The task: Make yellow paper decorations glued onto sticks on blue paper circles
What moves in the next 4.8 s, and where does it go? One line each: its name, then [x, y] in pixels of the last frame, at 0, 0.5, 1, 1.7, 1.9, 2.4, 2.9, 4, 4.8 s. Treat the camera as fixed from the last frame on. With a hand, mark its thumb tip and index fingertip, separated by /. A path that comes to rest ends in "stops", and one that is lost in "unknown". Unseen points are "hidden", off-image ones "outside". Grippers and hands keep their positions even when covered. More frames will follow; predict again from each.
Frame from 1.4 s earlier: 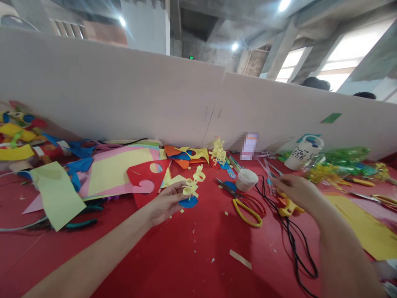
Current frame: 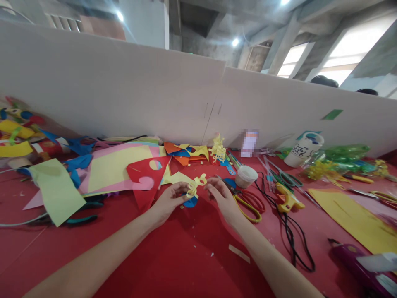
left hand: [193, 196]/[191, 188] [194, 197]/[194, 189] [196, 199]/[195, 194] [196, 199]/[195, 195] [197, 200]/[197, 197] [195, 205]/[197, 201] [196, 205]/[197, 201] [194, 206]/[198, 207] [194, 207]/[196, 207]
right hand: [208, 186]/[207, 184] [205, 188]/[203, 177] [205, 188]/[205, 186] [205, 188]/[204, 180] [207, 187]/[205, 182] [204, 195]/[201, 179] [207, 188]/[207, 188] [202, 195]/[200, 190] [198, 206]/[194, 199]

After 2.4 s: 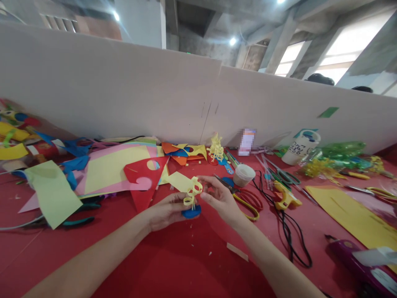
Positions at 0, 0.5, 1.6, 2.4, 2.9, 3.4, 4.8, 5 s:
left hand: [193, 205]/[195, 201] [194, 205]/[195, 200] [192, 206]/[195, 207] [191, 207]/[193, 207] [191, 201]/[196, 199] [190, 190]/[191, 183] [195, 192]/[191, 195] [191, 191]/[191, 191]
right hand: [201, 194]/[198, 179] [204, 188]/[204, 187] [199, 195]/[197, 189] [195, 205]/[191, 198] [194, 201]/[194, 197] unknown

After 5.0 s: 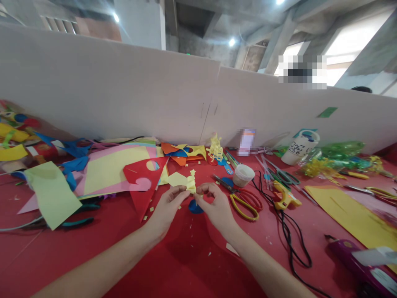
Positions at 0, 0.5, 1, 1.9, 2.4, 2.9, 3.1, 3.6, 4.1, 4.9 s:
yellow paper spiral decoration on a stick with blue base: [192, 190] [194, 191] [192, 191] [188, 188] [189, 189] [191, 189] [192, 188] [192, 187] [193, 186] [182, 191]
left hand: [191, 191]/[190, 192] [194, 191]/[189, 186] [194, 194]/[187, 185] [188, 187]/[183, 180] [188, 188]/[185, 179] [192, 192]/[189, 177] [198, 200]/[189, 180] [190, 190]/[186, 177] [189, 189]/[188, 179] [190, 187]/[179, 181]
right hand: [197, 195]/[198, 195] [199, 196]/[200, 196] [197, 197]/[198, 198] [203, 188]/[199, 187] [198, 192]/[193, 193] [191, 199]/[189, 198] [192, 199]/[191, 197] [192, 198]/[188, 199] [193, 196]/[190, 193] [187, 205]/[182, 203]

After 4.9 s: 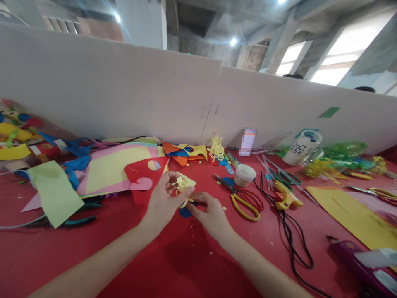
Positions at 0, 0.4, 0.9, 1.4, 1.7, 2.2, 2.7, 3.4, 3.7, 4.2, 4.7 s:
yellow paper spiral decoration on a stick with blue base: [183, 190] [184, 190] [180, 195] [194, 189] [197, 196] [197, 196] [197, 196] [196, 192] [196, 191] [197, 187] [196, 188]
left hand: [191, 187]/[180, 181] [191, 188]/[184, 176] [192, 190]/[186, 191] [187, 183]/[193, 173] [187, 185]/[195, 176] [190, 187]/[191, 178] [192, 188]/[192, 177] [196, 190]/[190, 175] [196, 192]/[190, 175] [199, 197]/[193, 187] [192, 189]/[190, 180]
right hand: [188, 204]/[183, 203] [190, 204]/[185, 202] [187, 207]/[183, 206] [195, 200]/[190, 198] [198, 208]/[192, 209] [198, 208]/[192, 209] [199, 208]/[193, 210] [198, 203]/[193, 204] [198, 203]/[192, 202] [196, 198]/[194, 197] [195, 199]/[192, 196]

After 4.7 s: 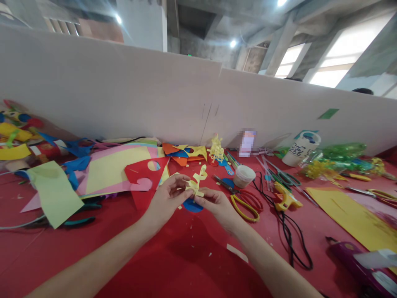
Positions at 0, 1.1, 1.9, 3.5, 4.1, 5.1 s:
yellow paper spiral decoration on a stick with blue base: [196, 189] [185, 188] [185, 199] [219, 160] stops
left hand: [192, 190]/[190, 181] [189, 193]/[190, 191] [189, 199]/[192, 194] [186, 194]/[188, 196] [190, 204]/[194, 202] [185, 205]/[187, 195]
right hand: [195, 200]/[191, 197] [202, 189]/[199, 190] [190, 208]/[194, 202] [213, 170]/[216, 166] [213, 187]/[209, 188] [223, 185]/[225, 184]

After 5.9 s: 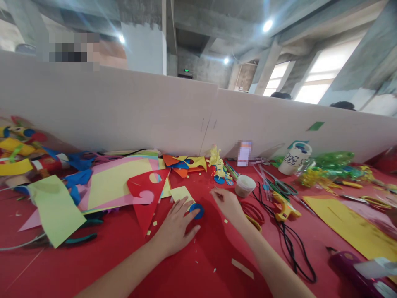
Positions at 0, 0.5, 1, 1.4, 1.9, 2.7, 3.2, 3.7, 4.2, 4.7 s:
blue paper circle: [197, 211] [197, 211] [198, 212] [199, 211] [204, 218] [199, 231] stops
small pale yellow paper rectangle: [181, 195] [181, 195] [181, 195] [181, 195] [181, 195] [185, 205] [189, 203] [191, 197] [185, 195] [187, 192]
left hand: [196, 225]/[200, 211] [197, 227]/[201, 213] [197, 231]/[201, 215] [190, 220]/[195, 207] [193, 223]/[198, 209] [191, 215]/[190, 208] [183, 205]/[182, 192] [187, 197]/[186, 194] [189, 200]/[189, 198] [194, 207]/[193, 199]
right hand: [214, 192]/[209, 194] [220, 177]/[223, 174] [217, 178]/[218, 177] [198, 216]/[196, 207] [203, 212]/[201, 211] [199, 213]/[196, 206] [204, 202]/[200, 197] [206, 197]/[206, 187] [198, 200]/[198, 201] [197, 201]/[196, 204]

